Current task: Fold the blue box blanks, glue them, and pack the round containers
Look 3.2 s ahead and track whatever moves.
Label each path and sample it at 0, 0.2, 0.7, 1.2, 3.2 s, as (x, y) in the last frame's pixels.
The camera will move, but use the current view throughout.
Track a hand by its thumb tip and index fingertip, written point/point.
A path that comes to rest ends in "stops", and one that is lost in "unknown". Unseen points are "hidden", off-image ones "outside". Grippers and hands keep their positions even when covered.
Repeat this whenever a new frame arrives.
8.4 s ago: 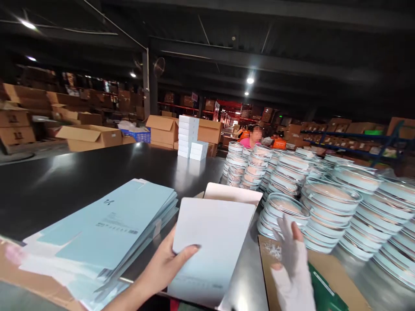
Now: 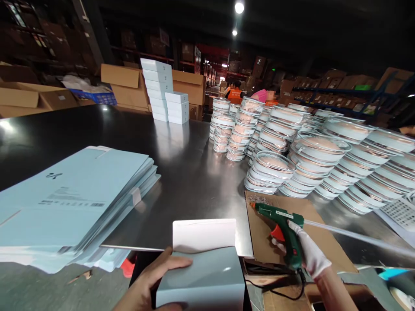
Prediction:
light blue folding box: (202, 275) (206, 278) (203, 285) (207, 288) (201, 208)
round clear-lidded container: (273, 165) (273, 165) (273, 165) (273, 165) (219, 169)
left hand: (176, 299)/(184, 263) (176, 296)/(188, 262) (183, 288)/(183, 259) (186, 298)/(195, 284) (182, 212)/(192, 185)
right hand: (286, 219)/(282, 232) (283, 228)/(285, 227) (225, 304)/(222, 256) (229, 303)/(220, 272) (237, 151)/(227, 152)

